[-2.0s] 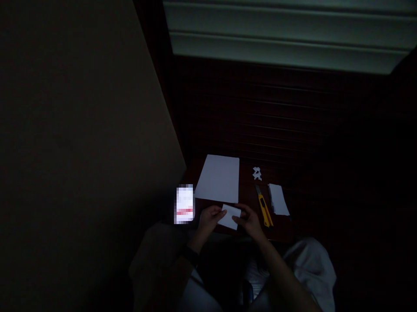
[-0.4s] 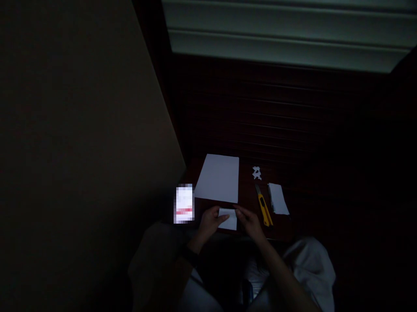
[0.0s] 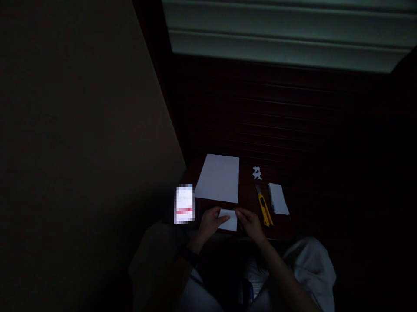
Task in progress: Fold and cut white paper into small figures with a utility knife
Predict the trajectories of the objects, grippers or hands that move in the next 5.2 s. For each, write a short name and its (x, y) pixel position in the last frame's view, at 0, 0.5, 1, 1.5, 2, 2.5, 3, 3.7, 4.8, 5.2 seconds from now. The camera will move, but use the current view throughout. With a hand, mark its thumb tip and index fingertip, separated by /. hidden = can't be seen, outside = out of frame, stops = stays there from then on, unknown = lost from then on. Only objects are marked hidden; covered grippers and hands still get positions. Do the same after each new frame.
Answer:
small folded white paper: (228, 219) (230, 220) (229, 217) (227, 215) (231, 217) (231, 216) (234, 216) stops
left hand: (228, 216)/(226, 215) (230, 219)/(228, 212) (226, 214)/(225, 206) (226, 212)/(221, 212) (230, 221)/(228, 214) (229, 222)/(229, 214) (231, 220)/(229, 211) (235, 228)/(236, 213) stops

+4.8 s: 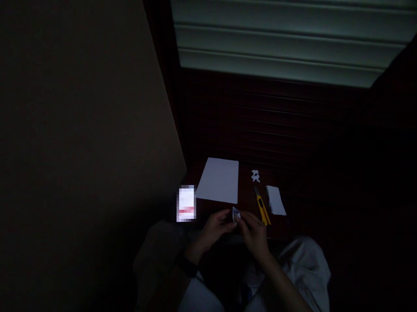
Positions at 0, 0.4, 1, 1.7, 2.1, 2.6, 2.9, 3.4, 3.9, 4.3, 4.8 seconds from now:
small folded white paper: (236, 214) (235, 214) (236, 213) (235, 221) (235, 223) (237, 227) (238, 227) (239, 218) stops
left hand: (236, 225)/(237, 212) (237, 225)/(238, 213) (238, 225)/(238, 213) (234, 222)/(235, 208) (235, 217)/(235, 212) (236, 218)/(236, 213) (235, 215)/(235, 215) (231, 210)/(231, 209) (232, 211)/(231, 209) stops
right hand: (240, 219)/(235, 214) (240, 219)/(235, 212) (238, 217)/(237, 212) (242, 214)/(240, 211) (242, 219)/(240, 208) (243, 219)/(241, 208) (243, 220)/(241, 207) (249, 215)/(248, 206) (246, 215)/(243, 212) (247, 215)/(244, 205) (247, 214)/(244, 207)

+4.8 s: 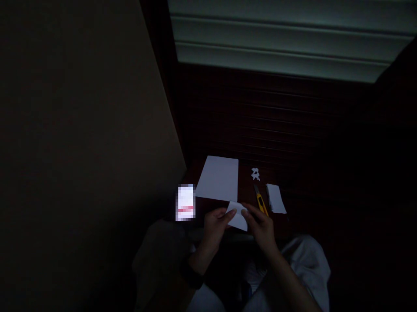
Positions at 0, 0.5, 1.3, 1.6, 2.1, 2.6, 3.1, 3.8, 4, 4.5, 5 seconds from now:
small folded white paper: (237, 216) (238, 217) (243, 235) (242, 230) (243, 227) (241, 227) (241, 227) (240, 229) stops
left hand: (234, 211)/(235, 212) (235, 214)/(236, 214) (243, 226)/(243, 225) (243, 222)/(241, 213) (240, 219)/(242, 213) (239, 218)/(241, 211) (239, 218)/(241, 211) (239, 217)/(242, 212) (240, 218)/(242, 214) stops
right hand: (247, 212)/(243, 205) (246, 215)/(244, 207) (248, 227)/(244, 215) (249, 223)/(246, 213) (250, 218)/(247, 210) (250, 219)/(246, 209) (250, 220)/(245, 209) (249, 222)/(244, 210) (249, 223)/(243, 211) (249, 223)/(244, 211) (250, 222)/(247, 210)

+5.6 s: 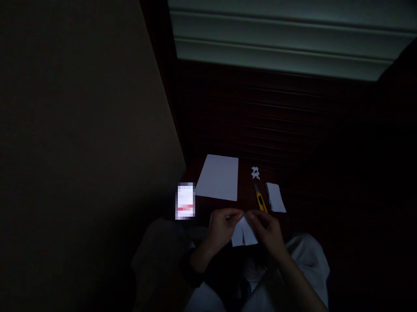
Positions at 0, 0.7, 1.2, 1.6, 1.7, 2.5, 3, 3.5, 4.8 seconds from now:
small folded white paper: (244, 231) (242, 229) (240, 227) (238, 226) (234, 221) (235, 219) (236, 218) (245, 233) (242, 224)
left hand: (242, 214)/(245, 214) (241, 213)/(245, 213) (241, 211)/(244, 210) (246, 206)/(244, 212) (240, 200)/(239, 206) (236, 200)/(236, 206) (233, 203)/(235, 206) (240, 220)/(241, 223) (233, 218)/(236, 217)
right hand: (250, 216)/(248, 215) (248, 216)/(250, 226) (247, 219)/(254, 231) (243, 214)/(252, 226) (247, 217)/(248, 228) (247, 217)/(244, 223) (246, 211)/(244, 213) (247, 214)/(247, 220) (253, 222)/(248, 220)

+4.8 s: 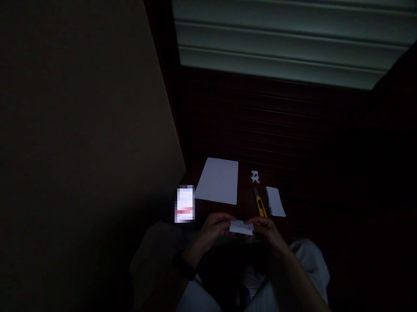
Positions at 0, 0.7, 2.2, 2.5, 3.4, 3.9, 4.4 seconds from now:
small folded white paper: (241, 228) (241, 221) (237, 219) (236, 221) (234, 217) (233, 214) (232, 214)
left hand: (232, 221)/(236, 220) (237, 222)/(236, 217) (236, 213)/(236, 216) (235, 215)/(234, 220) (232, 210)/(232, 213) (231, 209)/(231, 212) (227, 208)/(228, 211)
right hand: (252, 225)/(247, 223) (245, 226)/(246, 218) (242, 211)/(241, 216) (240, 209)/(239, 216) (236, 220)/(237, 221) (233, 222)/(234, 214) (237, 219)/(238, 210)

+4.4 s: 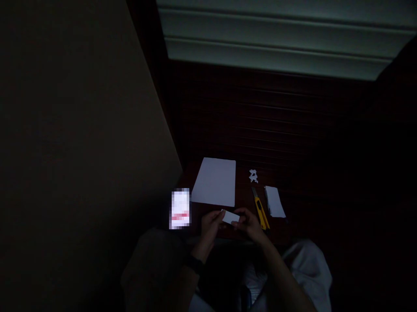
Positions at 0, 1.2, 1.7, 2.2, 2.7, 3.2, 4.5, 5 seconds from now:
left hand: (225, 212)/(226, 214) (233, 227)/(232, 215) (230, 225)/(230, 217) (225, 215)/(228, 218) (230, 226)/(225, 207) (229, 226)/(229, 212) (220, 213)/(223, 212) (221, 214)/(223, 212)
right hand: (235, 223)/(236, 213) (239, 217)/(237, 211) (237, 224)/(237, 214) (237, 224)/(238, 213) (239, 224)/(237, 213) (240, 220)/(237, 213) (234, 231)/(234, 221) (235, 227)/(234, 222)

